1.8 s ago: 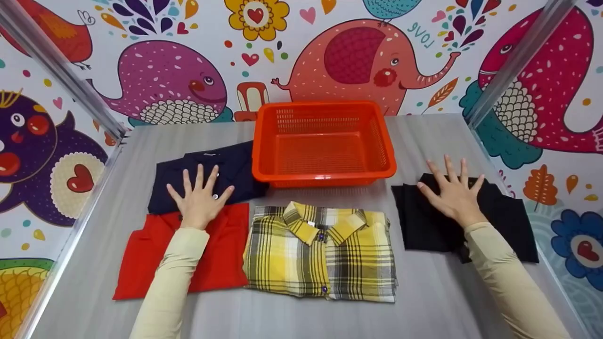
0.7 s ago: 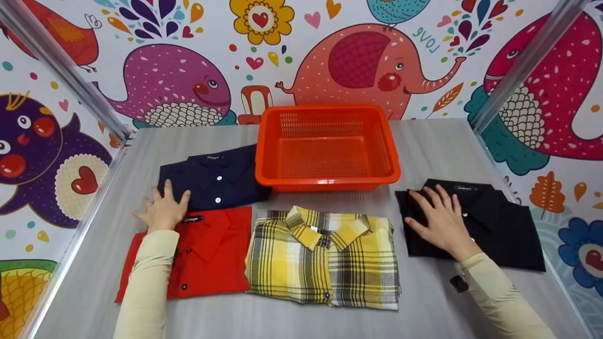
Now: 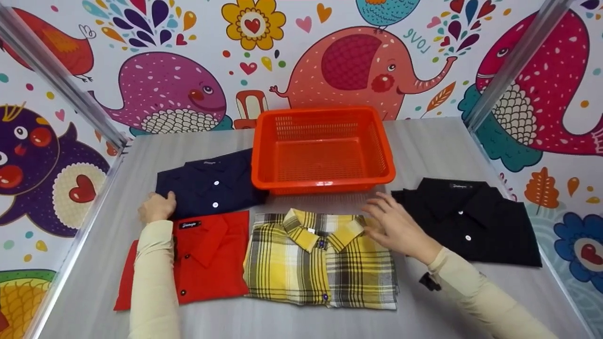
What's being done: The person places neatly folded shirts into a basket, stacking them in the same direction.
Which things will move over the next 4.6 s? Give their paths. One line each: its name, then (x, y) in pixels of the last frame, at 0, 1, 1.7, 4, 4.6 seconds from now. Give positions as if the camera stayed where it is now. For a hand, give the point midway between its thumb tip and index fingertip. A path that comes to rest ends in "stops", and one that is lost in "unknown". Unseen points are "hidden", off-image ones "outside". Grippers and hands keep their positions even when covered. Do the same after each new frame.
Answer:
navy blue folded shirt: (209, 186) (209, 186) (209, 186) (211, 189) (206, 199)
left hand: (161, 200) (162, 198) (164, 201) (162, 177) (154, 185)
right hand: (361, 223) (250, 220) (246, 193) (258, 188) (257, 200)

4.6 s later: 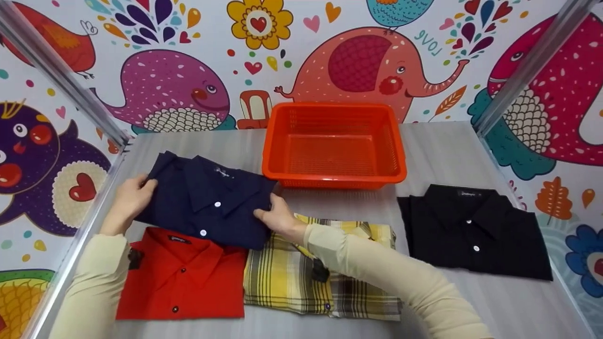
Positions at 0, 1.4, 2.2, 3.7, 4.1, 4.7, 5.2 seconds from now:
navy blue folded shirt: (207, 203) (339, 224) (345, 162) (335, 145) (334, 156) stops
left hand: (154, 187) (270, 229) (279, 168) (285, 137) (267, 137) (248, 158) (237, 183)
right hand: (259, 204) (395, 219) (404, 159) (376, 134) (382, 140) (378, 153) (389, 178)

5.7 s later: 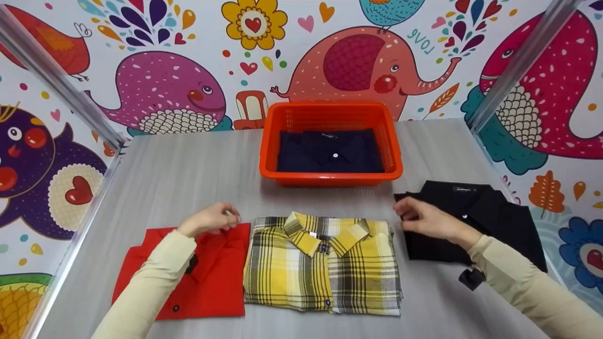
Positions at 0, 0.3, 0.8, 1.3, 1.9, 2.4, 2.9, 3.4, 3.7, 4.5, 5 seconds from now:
yellow plaid folded shirt: (322, 264) (322, 264) (322, 264) (323, 264) (324, 263) (327, 252) (330, 244) (330, 244) (330, 244) (330, 247) (330, 249)
left hand: (240, 224) (239, 244) (255, 261) (259, 260) (265, 250) (268, 237) (275, 228) (272, 229) (271, 228) (271, 240) (265, 240)
right hand: (396, 222) (396, 242) (396, 262) (392, 260) (382, 260) (381, 239) (386, 232) (386, 234) stops

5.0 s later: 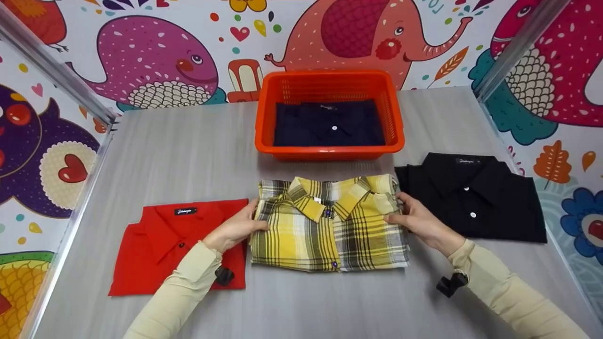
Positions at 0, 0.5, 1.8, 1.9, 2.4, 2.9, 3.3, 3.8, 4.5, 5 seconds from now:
yellow plaid folded shirt: (329, 224) (329, 216) (335, 152) (334, 149) (333, 120) (330, 102) (333, 103) (330, 100) (330, 121) (330, 121)
left hand: (263, 216) (265, 210) (265, 162) (264, 159) (261, 130) (262, 111) (271, 101) (270, 88) (234, 135) (222, 152)
right hand: (386, 211) (389, 208) (407, 149) (407, 146) (405, 118) (398, 93) (391, 88) (389, 79) (406, 113) (419, 136)

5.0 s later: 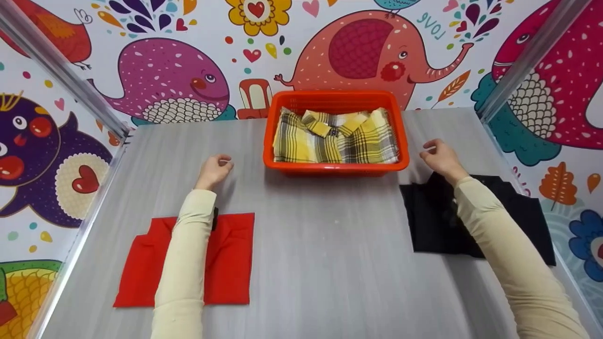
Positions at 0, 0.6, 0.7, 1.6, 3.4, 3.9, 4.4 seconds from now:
black folded shirt: (477, 217) (477, 217) (477, 217) (477, 217) hidden (452, 219) (450, 224)
left hand: (231, 166) (242, 178) (245, 179) (276, 194) (382, 206) (390, 201) (392, 200)
right hand: (423, 154) (439, 169) (443, 170) (495, 190) unknown

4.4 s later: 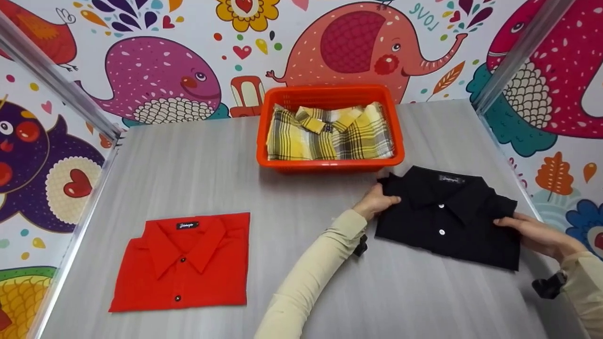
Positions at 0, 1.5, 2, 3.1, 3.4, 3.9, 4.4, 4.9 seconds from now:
black folded shirt: (447, 218) (405, 229) (376, 223) (353, 193) (351, 174) (343, 155) (339, 130) (335, 119)
left hand: (389, 195) (345, 209) (319, 217) (289, 197) (289, 177) (284, 152) (282, 128) (279, 114)

